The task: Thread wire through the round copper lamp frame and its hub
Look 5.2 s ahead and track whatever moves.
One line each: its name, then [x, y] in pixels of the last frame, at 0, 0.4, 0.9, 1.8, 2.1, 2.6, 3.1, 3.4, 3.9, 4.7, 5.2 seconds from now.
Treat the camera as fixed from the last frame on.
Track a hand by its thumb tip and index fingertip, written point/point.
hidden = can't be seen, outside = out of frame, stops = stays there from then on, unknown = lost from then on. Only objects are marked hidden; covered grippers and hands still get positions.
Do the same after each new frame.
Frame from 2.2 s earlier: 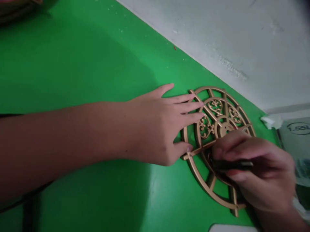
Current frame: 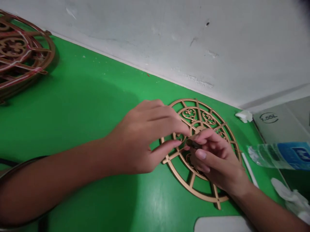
small black cutting tool: [194, 144] [193, 150] [194, 151] [196, 149] [193, 159] [182, 161] [179, 165] [180, 164] [181, 163] [185, 167] [183, 167]
left hand: [179, 141]/[186, 136] [178, 152]/[182, 150] [174, 147]/[177, 146] [165, 102]/[161, 110] [175, 111]/[156, 121] [171, 148]/[177, 134] [171, 146]/[178, 134] [173, 147]/[177, 134] [172, 146]/[177, 133] [173, 148]/[177, 135] [173, 147]/[178, 132]
right hand: [197, 153]/[199, 145] [193, 156]/[193, 149] [194, 155]/[192, 150] [196, 153]/[195, 147] [186, 164]/[185, 157] [181, 169]/[181, 161] [176, 172]/[175, 164] [174, 170]/[176, 164] [178, 167]/[173, 162] [182, 171]/[178, 168] [180, 170]/[175, 168]

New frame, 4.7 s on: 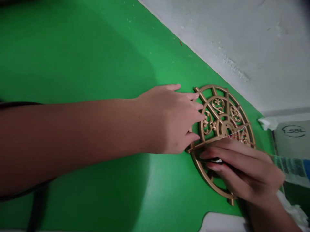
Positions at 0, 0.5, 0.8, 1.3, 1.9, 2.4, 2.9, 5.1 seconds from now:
small black cutting tool: [211, 160] [209, 160] [211, 163] [210, 162] [234, 145] [222, 159] [281, 141] [208, 139]
left hand: [196, 136]/[199, 123] [196, 136]/[202, 121] [196, 136]/[201, 121] [195, 136]/[201, 120] [196, 134]/[201, 120] [192, 132]/[200, 119] [198, 133]/[207, 115] [182, 131]/[204, 117]
right hand: [204, 164]/[203, 160] [203, 162]/[198, 158] [204, 165]/[201, 163] [204, 168]/[200, 163] [240, 145]/[233, 141] [213, 161]/[212, 164] [283, 128]/[274, 143] [206, 136]/[197, 131]

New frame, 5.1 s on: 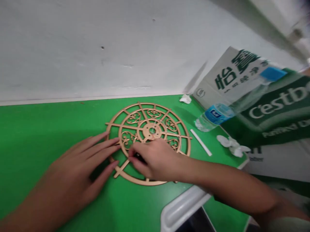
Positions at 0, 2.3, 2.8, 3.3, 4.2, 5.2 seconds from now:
round copper lamp frame: [151, 137] [151, 137] [151, 137] [151, 137] [143, 87] [160, 86]
thin lead wire: hidden hidden hidden hidden [133, 57] [150, 60]
left hand: [116, 169]/[123, 147] [133, 154]/[127, 159] [131, 154]/[126, 162] [129, 156]/[122, 167] [94, 127]/[94, 134] [113, 136]/[113, 137]

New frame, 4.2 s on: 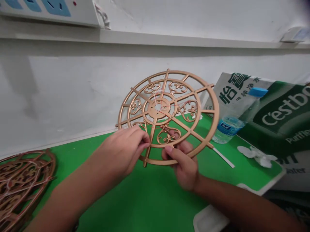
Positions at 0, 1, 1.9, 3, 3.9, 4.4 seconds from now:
round copper lamp frame: [164, 114] [176, 111] [156, 109] [188, 94] [173, 96] [169, 100]
thin lead wire: [161, 106] [169, 105] [181, 99] [174, 94] [166, 100] [168, 103]
left hand: [146, 144]/[143, 148] [155, 148]/[153, 149] [133, 128]/[139, 117] [150, 131]/[146, 125] [111, 111]/[128, 120] [141, 133]/[134, 116]
right hand: [165, 144]/[167, 155] [174, 148]/[174, 156] [169, 168]/[152, 154] [172, 169]/[163, 149] [180, 144]/[170, 128] [184, 140]/[187, 143]

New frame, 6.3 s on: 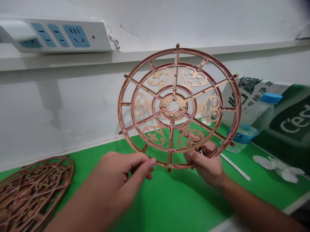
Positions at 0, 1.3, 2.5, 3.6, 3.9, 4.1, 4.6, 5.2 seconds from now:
round copper lamp frame: [177, 108] [166, 120] [159, 126] [172, 115] [174, 115] [167, 121] [164, 123] [164, 125]
small black cutting tool: [201, 151] [189, 167] [189, 170] hidden hidden hidden [188, 174] [189, 174]
thin lead wire: [170, 115] [152, 132] [156, 138] [163, 125] [165, 123] [157, 130] [156, 138] [157, 139]
left hand: [157, 163]/[151, 177] [147, 152]/[143, 163] [147, 143]/[147, 146] unknown
right hand: [186, 151]/[192, 161] [177, 164]/[171, 160] [175, 173]/[169, 159] [181, 155]/[182, 166] [183, 151]/[188, 169] [178, 162]/[178, 171] [176, 173]/[166, 161] [175, 172]/[162, 156]

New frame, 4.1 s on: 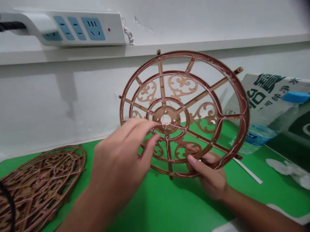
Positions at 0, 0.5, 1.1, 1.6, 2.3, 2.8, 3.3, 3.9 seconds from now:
round copper lamp frame: [177, 116] [174, 118] [174, 119] [174, 117] [169, 122] [176, 116] [171, 120] [163, 123]
thin lead wire: [166, 125] [166, 132] [166, 133] [167, 132] [165, 135] [159, 127] [167, 134] [167, 138]
left hand: [156, 138]/[156, 126] [159, 142]/[162, 138] [161, 138]/[162, 138] [160, 141]/[164, 136] [156, 144]/[160, 140] [149, 143]/[146, 141] [159, 147]/[165, 141] [154, 148]/[162, 144]
right hand: [187, 157]/[186, 167] [184, 168]/[175, 155] [183, 167]/[172, 150] [187, 165]/[178, 156] [185, 166]/[177, 158] [189, 157]/[185, 158] [187, 163]/[185, 158] [184, 165]/[181, 159]

